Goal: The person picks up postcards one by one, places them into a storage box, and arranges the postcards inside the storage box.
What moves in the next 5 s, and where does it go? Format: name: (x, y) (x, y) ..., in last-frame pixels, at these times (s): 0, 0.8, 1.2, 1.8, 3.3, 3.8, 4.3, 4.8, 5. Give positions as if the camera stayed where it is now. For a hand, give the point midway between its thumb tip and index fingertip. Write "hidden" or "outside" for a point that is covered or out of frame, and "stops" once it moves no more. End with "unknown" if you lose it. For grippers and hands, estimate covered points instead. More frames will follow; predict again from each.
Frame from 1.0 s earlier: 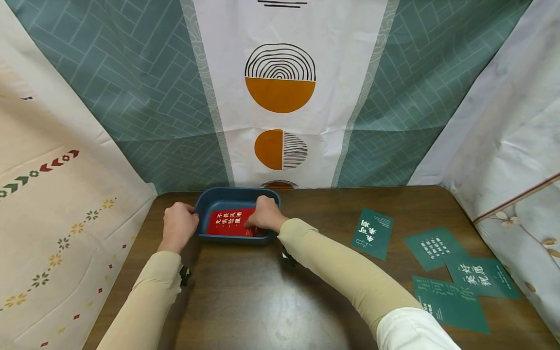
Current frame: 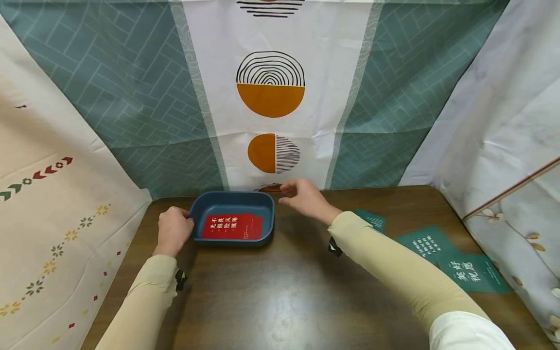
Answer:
green postcard with large characters 未来可期: (372, 221) (372, 221) (372, 221) (366, 234) (368, 233) (368, 230) (356, 228) (353, 228) (351, 224)
right hand: (277, 196) (340, 201) (356, 209) (361, 217) (362, 220) (361, 214) (358, 206) (356, 206) (354, 204)

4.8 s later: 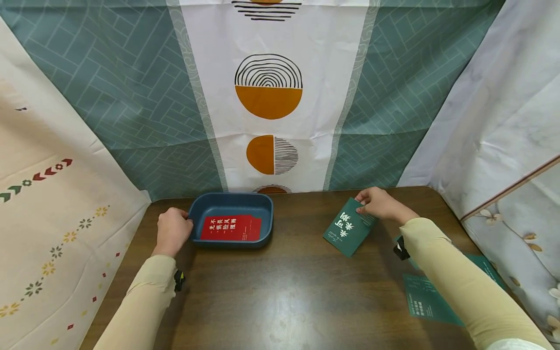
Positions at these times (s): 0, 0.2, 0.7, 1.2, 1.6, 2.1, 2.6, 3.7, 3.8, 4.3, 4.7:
green postcard with large characters 未来可期: (349, 227) (347, 223) (332, 211) (316, 198) (296, 191) (272, 191) (251, 194) (229, 217) (229, 220) (225, 226) (226, 228)
right hand: (354, 207) (352, 205) (346, 199) (333, 192) (314, 186) (291, 188) (271, 193) (243, 215) (243, 218) (240, 226) (240, 225)

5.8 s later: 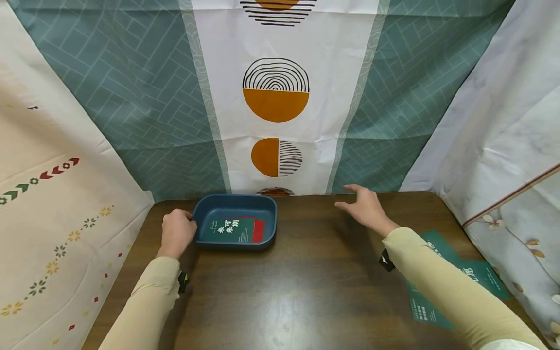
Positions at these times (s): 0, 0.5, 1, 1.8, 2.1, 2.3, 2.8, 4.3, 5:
green postcard with four lines of small text: (436, 245) (436, 245) (429, 253) (411, 244) (411, 242) (411, 242) (411, 243) (369, 232) (344, 213)
right hand: (338, 195) (398, 223) (413, 234) (398, 227) (410, 232) (418, 240) (415, 244) (376, 220) (353, 202)

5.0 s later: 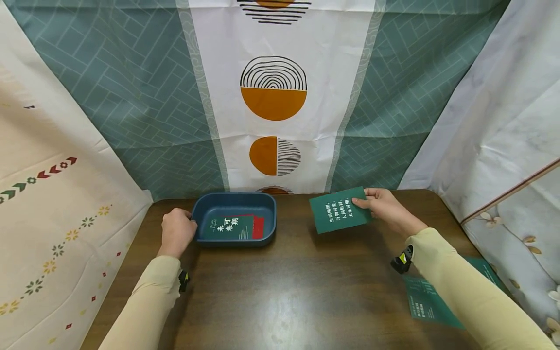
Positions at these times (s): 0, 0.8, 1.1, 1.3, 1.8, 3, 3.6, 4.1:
green postcard with four lines of small text: (340, 210) (303, 193) (290, 193) (281, 192) (256, 197) (231, 213) (227, 226) (227, 227)
right hand: (351, 200) (314, 187) (302, 186) (292, 187) (267, 191) (243, 209) (238, 220) (243, 220)

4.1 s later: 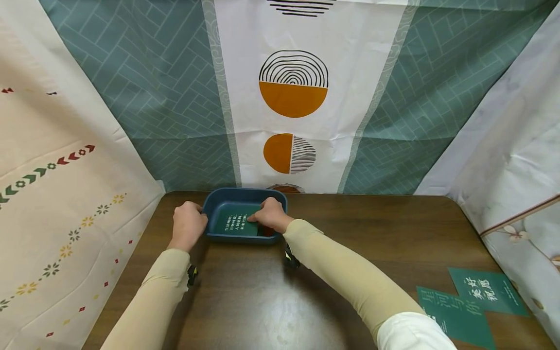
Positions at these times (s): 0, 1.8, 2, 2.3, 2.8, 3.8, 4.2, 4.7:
green postcard with thin handwritten lettering: (456, 316) (456, 316) (455, 322) (448, 313) (412, 279) (410, 277) stops
right hand: (253, 216) (405, 275) (419, 290) (409, 292) (371, 269) (412, 276) (412, 275) (407, 268)

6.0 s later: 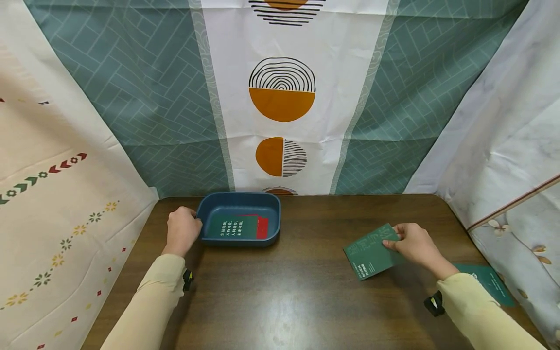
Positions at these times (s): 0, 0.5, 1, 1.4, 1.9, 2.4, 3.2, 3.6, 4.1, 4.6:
green postcard with thin handwritten lettering: (373, 252) (356, 234) (327, 215) (303, 208) (270, 201) (248, 204) (232, 222) (232, 224) stops
right hand: (383, 241) (367, 226) (343, 210) (315, 199) (280, 196) (263, 200) (246, 218) (244, 224) (248, 222) (253, 216)

